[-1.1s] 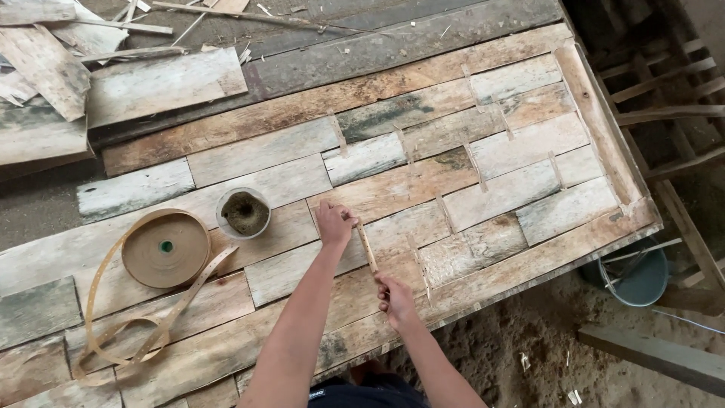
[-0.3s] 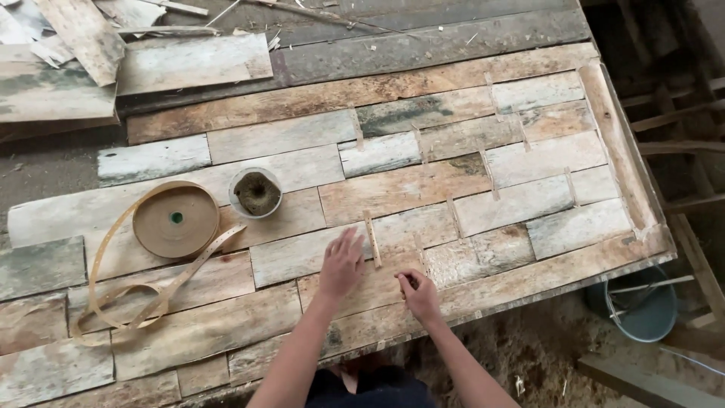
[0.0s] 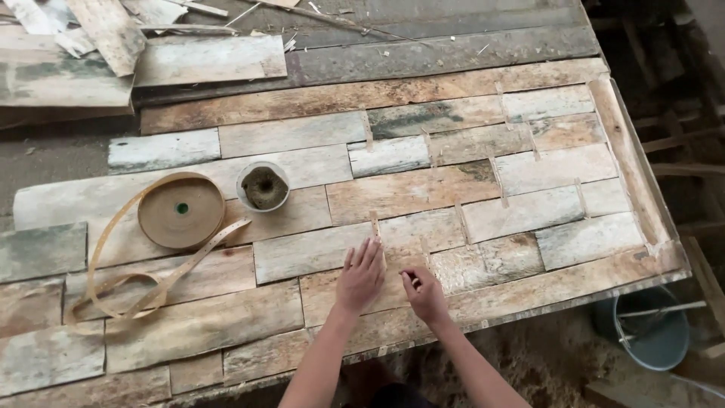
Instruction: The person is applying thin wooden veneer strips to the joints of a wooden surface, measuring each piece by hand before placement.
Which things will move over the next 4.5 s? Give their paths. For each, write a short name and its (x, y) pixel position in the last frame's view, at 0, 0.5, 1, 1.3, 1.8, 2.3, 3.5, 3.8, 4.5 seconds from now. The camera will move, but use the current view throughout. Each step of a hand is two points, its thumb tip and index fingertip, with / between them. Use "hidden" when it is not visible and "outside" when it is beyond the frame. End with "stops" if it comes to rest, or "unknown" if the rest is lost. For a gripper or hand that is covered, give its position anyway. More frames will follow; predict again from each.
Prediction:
left hand: (383, 270)/(384, 246) (381, 282)/(386, 257) (383, 284)/(388, 262) (384, 283)/(390, 263) (385, 283)/(390, 267) (384, 283)/(390, 266) (385, 284)/(387, 269) (388, 285)/(390, 275) (203, 272)/(192, 259)
right hand: (403, 274)/(399, 272) (402, 254)/(378, 240) (405, 257)/(377, 242) (403, 256)/(378, 241) (397, 237)/(371, 218) (404, 269)/(378, 252) (389, 248)/(372, 230) (387, 244)/(371, 226) (391, 238)/(380, 214)

